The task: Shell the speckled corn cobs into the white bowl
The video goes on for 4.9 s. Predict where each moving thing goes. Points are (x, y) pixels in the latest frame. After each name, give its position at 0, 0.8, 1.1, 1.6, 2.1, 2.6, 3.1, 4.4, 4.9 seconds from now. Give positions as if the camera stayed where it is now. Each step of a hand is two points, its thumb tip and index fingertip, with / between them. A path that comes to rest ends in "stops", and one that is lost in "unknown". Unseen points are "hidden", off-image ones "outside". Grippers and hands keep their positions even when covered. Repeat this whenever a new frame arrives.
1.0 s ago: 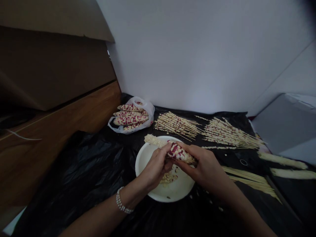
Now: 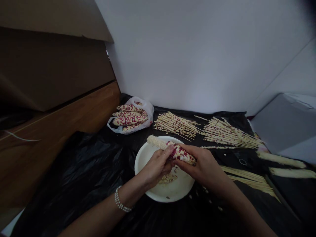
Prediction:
left hand: (175, 145)/(173, 160) (170, 141)/(171, 155) (170, 143)/(171, 154) (167, 143)/(171, 154) (169, 143)/(170, 156) (173, 142)/(172, 155) (170, 140)/(173, 150) (170, 144)/(171, 156) (169, 143)/(173, 155)
right hand: (177, 161)/(172, 148) (182, 163)/(174, 145) (181, 163)/(172, 146) (178, 161)/(172, 144) (178, 160)/(172, 143) (180, 159)/(175, 141) (181, 161)/(174, 140) (178, 161)/(170, 143) (179, 160)/(172, 142)

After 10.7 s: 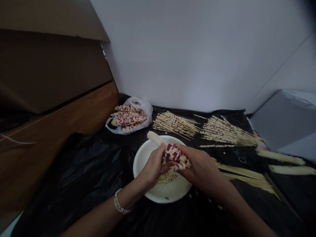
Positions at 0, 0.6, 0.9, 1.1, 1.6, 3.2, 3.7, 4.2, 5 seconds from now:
bamboo skewer with a few kernels: (186, 167) (187, 167) (183, 171) (184, 172) (186, 170) (182, 172) (189, 166) (187, 168) (183, 169)
right hand: (179, 165)/(172, 149) (182, 165)/(173, 146) (179, 164)/(173, 148) (182, 164)/(173, 148) (185, 164)/(174, 147) (180, 161)/(170, 145) (183, 163)/(174, 143) (175, 163)/(171, 147) (175, 164)/(171, 148)

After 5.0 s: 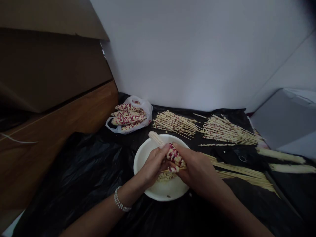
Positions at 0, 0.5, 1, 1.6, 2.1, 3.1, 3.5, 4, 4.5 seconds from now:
bamboo skewer with a few kernels: (183, 168) (188, 162) (182, 163) (180, 165) (181, 164) (183, 162) (186, 162) (184, 167) (184, 167)
left hand: (165, 142)/(174, 151) (166, 143)/(169, 156) (165, 141)/(171, 152) (167, 143)/(171, 154) (171, 147)/(169, 155) (166, 144)/(171, 150) (172, 148)/(172, 151) (171, 147)/(173, 153) unknown

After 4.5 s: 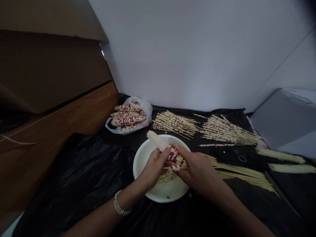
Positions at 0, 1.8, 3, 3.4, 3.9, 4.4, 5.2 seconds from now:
right hand: (174, 163)/(171, 147) (174, 165)/(170, 145) (172, 163)/(172, 145) (179, 166)/(169, 142) (171, 166)/(166, 154) (172, 166)/(167, 147) (177, 167)/(168, 145)

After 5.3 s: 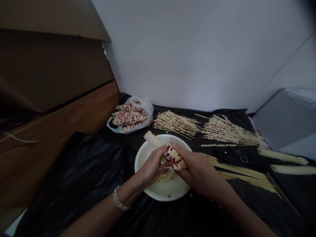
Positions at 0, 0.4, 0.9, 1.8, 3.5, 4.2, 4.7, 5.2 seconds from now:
right hand: (178, 165)/(170, 145) (180, 161)/(170, 142) (179, 164)/(173, 144) (179, 165)/(172, 145) (178, 164)/(173, 146) (175, 165)/(171, 151) stops

